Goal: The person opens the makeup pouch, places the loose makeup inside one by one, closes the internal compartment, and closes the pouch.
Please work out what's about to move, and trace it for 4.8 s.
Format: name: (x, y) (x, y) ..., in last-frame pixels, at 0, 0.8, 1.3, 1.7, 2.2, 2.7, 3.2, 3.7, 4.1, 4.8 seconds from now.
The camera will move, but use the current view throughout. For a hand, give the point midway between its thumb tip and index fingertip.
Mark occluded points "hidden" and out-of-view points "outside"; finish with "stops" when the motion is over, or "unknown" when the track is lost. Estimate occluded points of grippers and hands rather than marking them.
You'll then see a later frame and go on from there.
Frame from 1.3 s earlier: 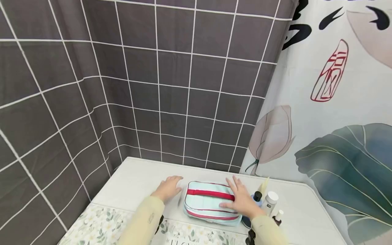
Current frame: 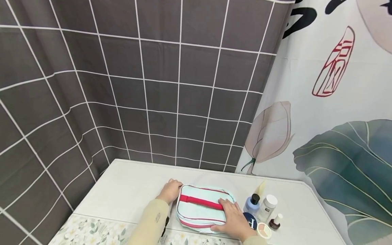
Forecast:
left hand: (185, 188) (178, 200) (177, 211) (179, 223) (182, 225) (181, 206) (182, 203) (186, 204) (187, 205) (190, 214)
right hand: (217, 214) (217, 214) (217, 211) (216, 211) (222, 215) (227, 230) (225, 231) (225, 231) (224, 230) (222, 231)

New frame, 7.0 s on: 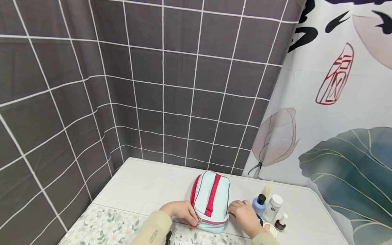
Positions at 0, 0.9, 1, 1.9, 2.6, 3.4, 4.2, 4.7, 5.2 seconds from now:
mint makeup pouch with red trim and lining: (211, 201) (209, 199) (209, 198) (212, 202) (213, 200) (211, 206) (213, 213) stops
right hand: (232, 215) (219, 215) (219, 215) (232, 211) (234, 216) (234, 217) (245, 193) (245, 188) (279, 186)

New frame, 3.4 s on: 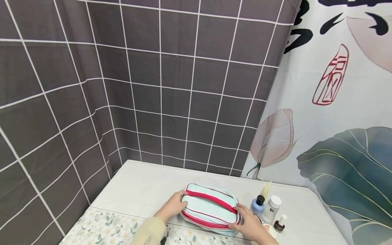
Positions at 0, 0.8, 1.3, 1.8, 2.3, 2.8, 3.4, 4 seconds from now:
small brown dropper bottle with white cap: (280, 225) (280, 225) (280, 225) (280, 225) (280, 224) (281, 224) (285, 211) (266, 199)
left hand: (189, 198) (191, 188) (191, 180) stops
right hand: (233, 219) (244, 194) (244, 189) (277, 186) (286, 218) (286, 221) (292, 206) (272, 193)

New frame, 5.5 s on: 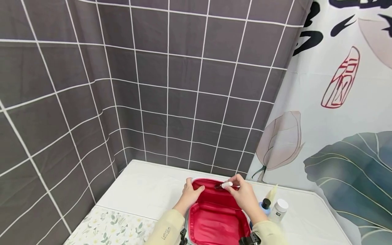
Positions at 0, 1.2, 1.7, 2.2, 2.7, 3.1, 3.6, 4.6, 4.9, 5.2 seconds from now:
small brown dropper bottle with white cap: (222, 186) (204, 185) (203, 187) (201, 191) hidden hidden hidden hidden hidden hidden
round navy powder jar: (259, 227) (259, 227) (259, 227) (259, 227) (259, 227) (259, 227) (256, 226) (256, 227) (257, 222) (253, 219)
right hand: (230, 186) (210, 183) (207, 185) (205, 191) (206, 196) (217, 198) (258, 226) (258, 227) (258, 223) (253, 220)

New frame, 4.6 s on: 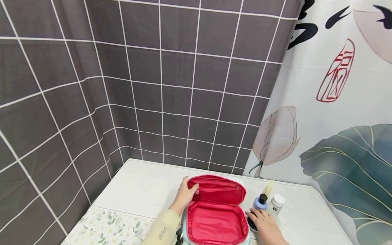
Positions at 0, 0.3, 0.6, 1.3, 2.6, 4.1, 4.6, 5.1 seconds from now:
round navy powder jar: (254, 223) (254, 217) (250, 214) (237, 206) (213, 185) (211, 187) (210, 188) (209, 190)
right hand: (255, 223) (255, 218) (250, 216) (235, 206) (214, 185) (217, 189) (216, 190) (214, 190)

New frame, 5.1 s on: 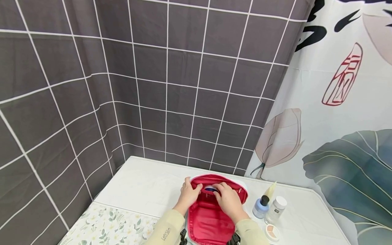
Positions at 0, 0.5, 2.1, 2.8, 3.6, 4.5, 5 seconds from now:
small round white concealer compact: (272, 233) (272, 233) hidden (256, 210) (231, 188) (223, 188) (226, 194)

